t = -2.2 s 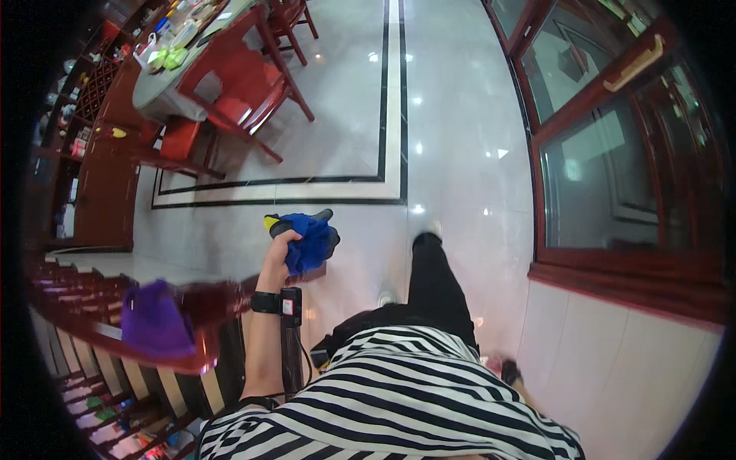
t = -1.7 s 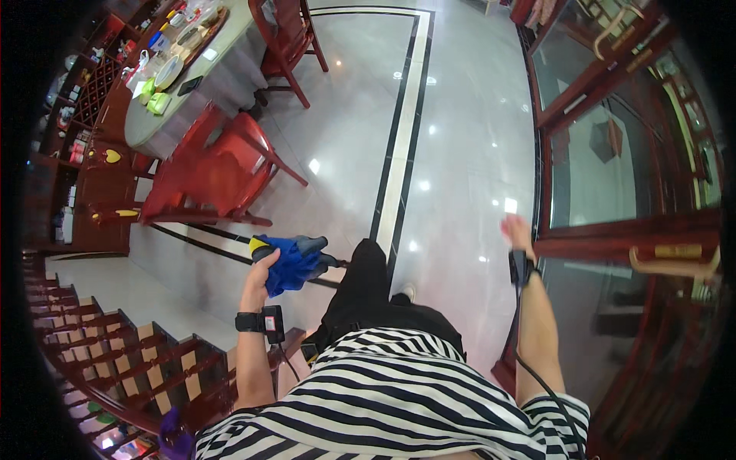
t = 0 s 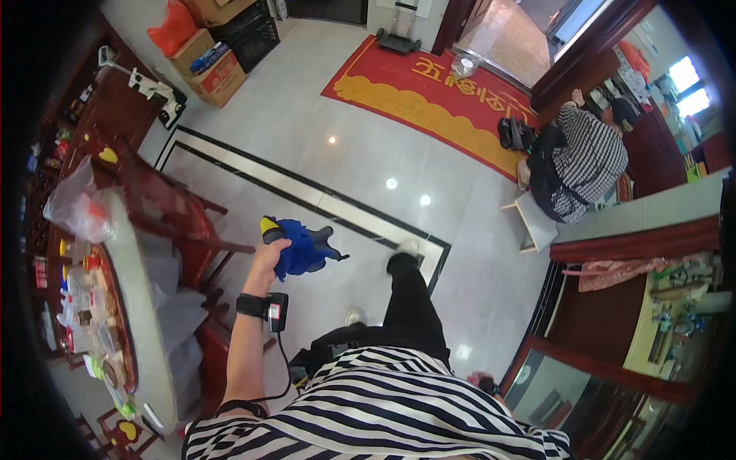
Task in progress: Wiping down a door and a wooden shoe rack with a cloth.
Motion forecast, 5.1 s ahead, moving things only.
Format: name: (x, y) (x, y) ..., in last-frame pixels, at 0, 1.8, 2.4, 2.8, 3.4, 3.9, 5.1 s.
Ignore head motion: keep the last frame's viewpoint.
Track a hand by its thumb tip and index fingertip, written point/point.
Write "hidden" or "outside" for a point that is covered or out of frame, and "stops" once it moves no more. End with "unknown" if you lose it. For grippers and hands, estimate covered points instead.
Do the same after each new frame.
blue, yellow and grey cleaning cloths: (299, 246) (450, 35) (463, 25) (476, 14) outside outside outside
clear plastic bag with a white tub: (465, 64) (465, 64) (520, 84) (539, 67) (544, 30) (543, 8) outside
left hand: (288, 238)/(291, 234) (451, 28)/(446, 30) (463, 17)/(458, 20) (474, 10)/(471, 12) outside outside outside
right hand: (478, 370)/(479, 373) (490, 62)/(490, 67) (522, 85)/(520, 86) (540, 69)/(541, 70) (549, 36)/(548, 36) (546, 10)/(543, 10) outside

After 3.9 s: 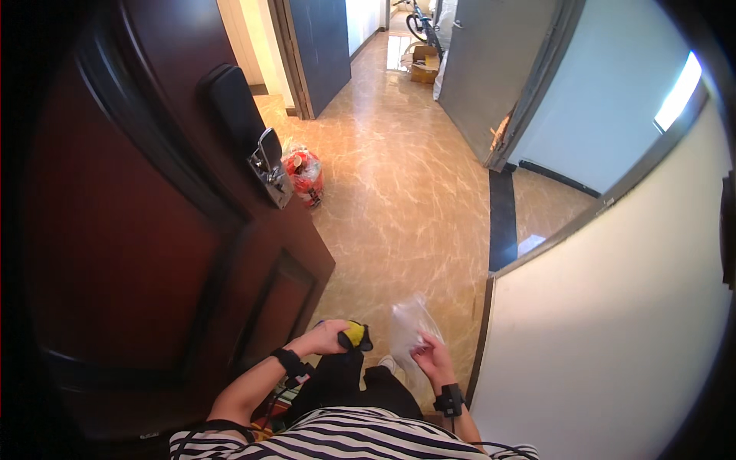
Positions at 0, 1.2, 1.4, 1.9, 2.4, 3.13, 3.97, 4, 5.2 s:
blue, yellow and grey cleaning cloths: (354, 337) (389, 156) (374, 146) (323, 148) (312, 168) (323, 164) (278, 122) (278, 124) (284, 128)
clear plastic bag with a white tub: (414, 333) (392, 168) (389, 159) (375, 144) (313, 102) (211, 137) (221, 159) stops
dark red-brown door: (161, 242) (161, 242) (161, 242) (161, 242) (161, 242) (161, 242) (161, 242) (161, 242) (268, 372)
left hand: (350, 346)/(354, 330) (388, 149)/(387, 144) (381, 142)/(378, 134) (325, 144)/(316, 144) (310, 166)/(298, 173) (319, 163)/(311, 176) (252, 77)/(240, 62) (238, 67)/(232, 41) (302, 86)/(329, 33)
right hand: (426, 332)/(420, 326) (411, 139)/(395, 131) (394, 133)/(389, 135) (368, 127)/(367, 126) (302, 80)/(299, 81) (192, 85)/(188, 90) (263, 120)/(262, 128) (263, 119)/(262, 127) (267, 125)/(265, 138)

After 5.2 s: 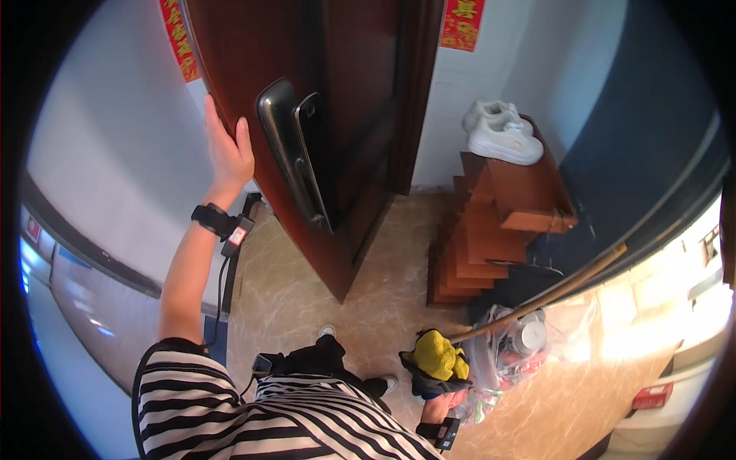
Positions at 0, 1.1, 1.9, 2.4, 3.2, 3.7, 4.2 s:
blue, yellow and grey cleaning cloths: (437, 362) (355, 132) (258, 4) (250, 6) outside outside outside
dark red-brown door: (328, 127) (295, 54) (298, 38) (281, 52) (297, 15) (285, 19) (283, 14)
left hand: (244, 117)/(210, 94) (182, 101)/(173, 100) (220, 120)/(202, 120) (217, 118)/(202, 119) (226, 131)/(204, 131) (219, 125)/(207, 128) (221, 124)/(201, 129)
right hand: (462, 353)/(457, 340) (367, 117)/(366, 113) (250, 11)/(244, 6) (263, 22)/(239, 18) outside outside outside

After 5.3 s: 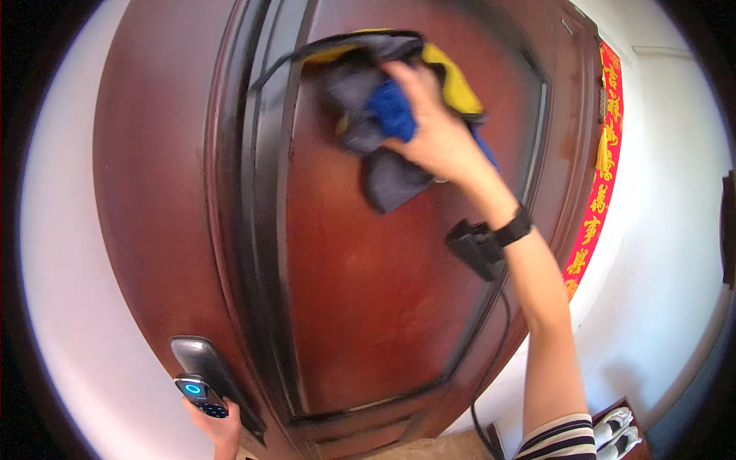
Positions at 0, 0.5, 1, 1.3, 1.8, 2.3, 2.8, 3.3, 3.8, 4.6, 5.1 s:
blue, yellow and grey cleaning cloths: (389, 109) (476, 106) (384, 221) (330, 290) hidden hidden hidden hidden hidden hidden hidden
dark red-brown door: (351, 230) (355, 239) (220, 240) (325, 350) (281, 406) stops
left hand: (225, 398)/(190, 384) (226, 396)/(197, 384) (226, 392)/(196, 383) (223, 395)/(189, 384) outside outside outside outside outside outside outside
right hand: (385, 138)/(386, 60) (464, 129)/(474, 63) (362, 263)/(368, 224) (331, 306)/(299, 274) unknown

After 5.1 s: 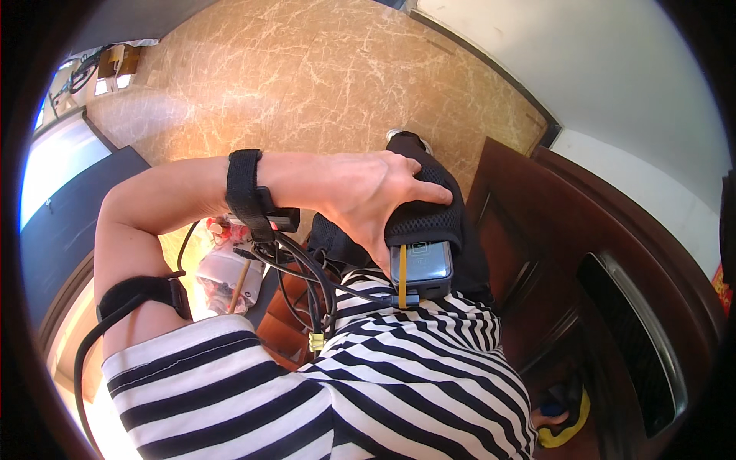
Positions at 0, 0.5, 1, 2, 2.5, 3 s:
blue, yellow and grey cleaning cloths: hidden hidden hidden outside (604, 382) (576, 352)
dark red-brown door: (581, 333) (581, 333) (581, 333) (581, 333) (577, 426) (573, 414)

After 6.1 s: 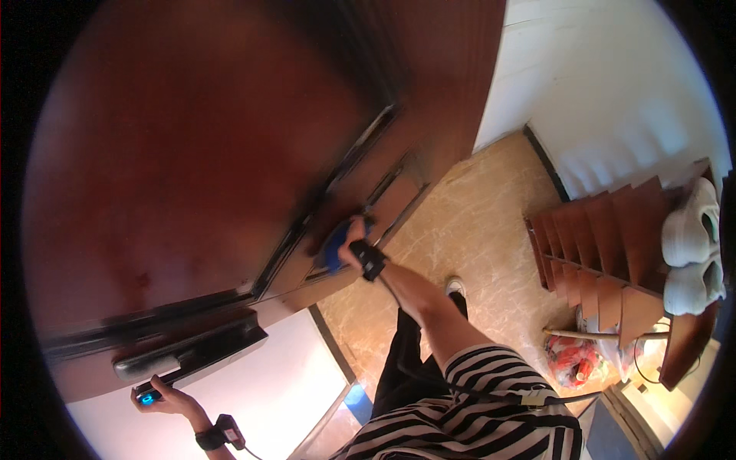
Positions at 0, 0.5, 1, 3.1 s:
blue, yellow and grey cleaning cloths: (340, 244) (452, 281) (563, 387) (683, 315)
dark red-brown door: (230, 172) (278, 111) (303, 119) (312, 174)
pair of white sneakers: (692, 253) (692, 253) (692, 253) (497, 292)
left hand: (151, 366)/(136, 379) (144, 333)/(127, 352) (157, 303)/(133, 318) (504, 315)/(496, 298)
right hand: (348, 212)/(346, 209) (469, 255)/(451, 260) (596, 388)/(590, 371) (673, 314)/(692, 306)

